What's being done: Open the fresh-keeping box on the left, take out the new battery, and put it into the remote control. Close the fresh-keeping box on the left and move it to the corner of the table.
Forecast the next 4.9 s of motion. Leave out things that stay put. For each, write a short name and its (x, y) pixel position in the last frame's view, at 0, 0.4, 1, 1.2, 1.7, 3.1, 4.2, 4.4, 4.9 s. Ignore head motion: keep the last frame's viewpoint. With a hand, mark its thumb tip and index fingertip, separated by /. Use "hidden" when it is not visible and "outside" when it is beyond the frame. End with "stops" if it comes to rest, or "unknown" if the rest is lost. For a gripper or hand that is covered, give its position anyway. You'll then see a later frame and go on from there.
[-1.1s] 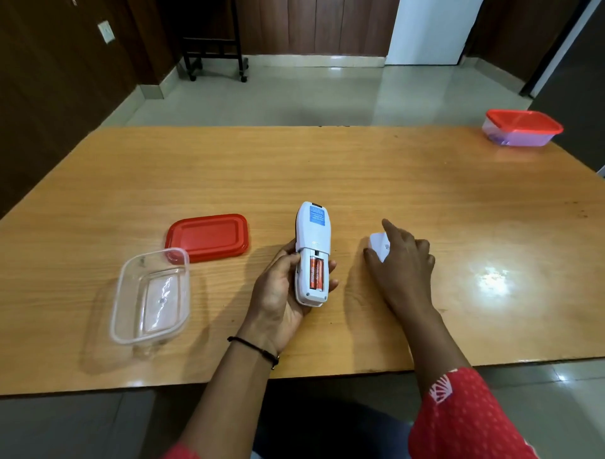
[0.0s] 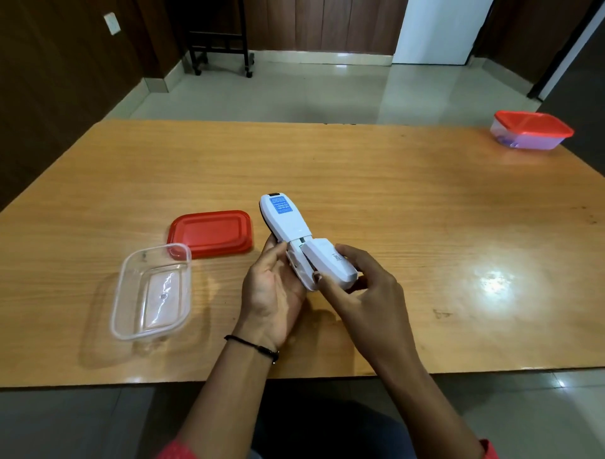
white remote control: (294, 240) (306, 242) (303, 240) (297, 241) (309, 239) (358, 243) stops
white battery cover: (330, 262) (320, 266) (315, 266) (308, 265) (317, 262) hidden hidden hidden hidden
red plastic lid: (211, 234) (211, 234) (211, 234) (211, 234) (211, 234) (201, 233) (152, 288) (146, 274) (194, 281)
clear plastic box: (153, 293) (153, 293) (153, 293) (153, 293) (153, 293) (161, 286) (173, 335) (171, 328) hidden
left hand: (295, 242)/(303, 220) (298, 238)/(310, 221) (308, 243)/(309, 227) (301, 244)/(303, 227) (307, 237)/(320, 228) (155, 255)/(161, 229) (129, 273)/(144, 299) (124, 264)/(141, 262) (148, 231)/(188, 242)
right hand: (319, 278)/(330, 247) (308, 282)/(326, 243) (321, 268)/(318, 259) (313, 268)/(312, 259) (330, 263)/(312, 259) (219, 262)/(223, 213) (197, 264)/(208, 272) (189, 257)/(195, 269) (243, 259)/(224, 284)

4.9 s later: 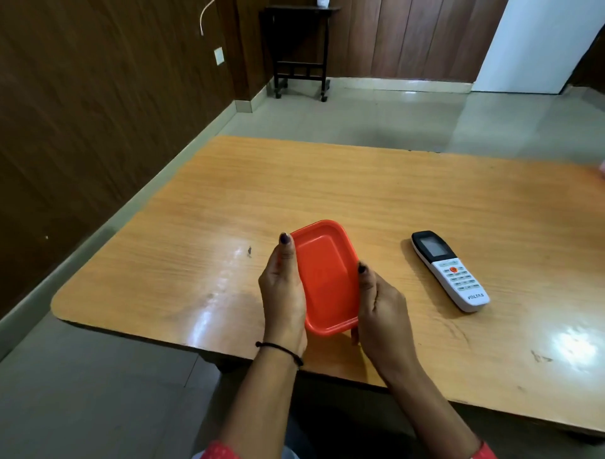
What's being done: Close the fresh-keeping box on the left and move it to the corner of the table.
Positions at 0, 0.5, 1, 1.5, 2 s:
red plastic lid: (326, 277) (363, 281) (332, 287) (128, 282) (94, 278)
left hand: (285, 231)/(309, 244) (315, 228)/(333, 242) (297, 232)/(273, 281) (88, 285)/(85, 272) (58, 285)/(57, 274)
right hand: (361, 265)/(339, 285) (424, 248)/(395, 295) (372, 258)/(354, 296) (178, 273)/(182, 281) (137, 265)/(148, 282)

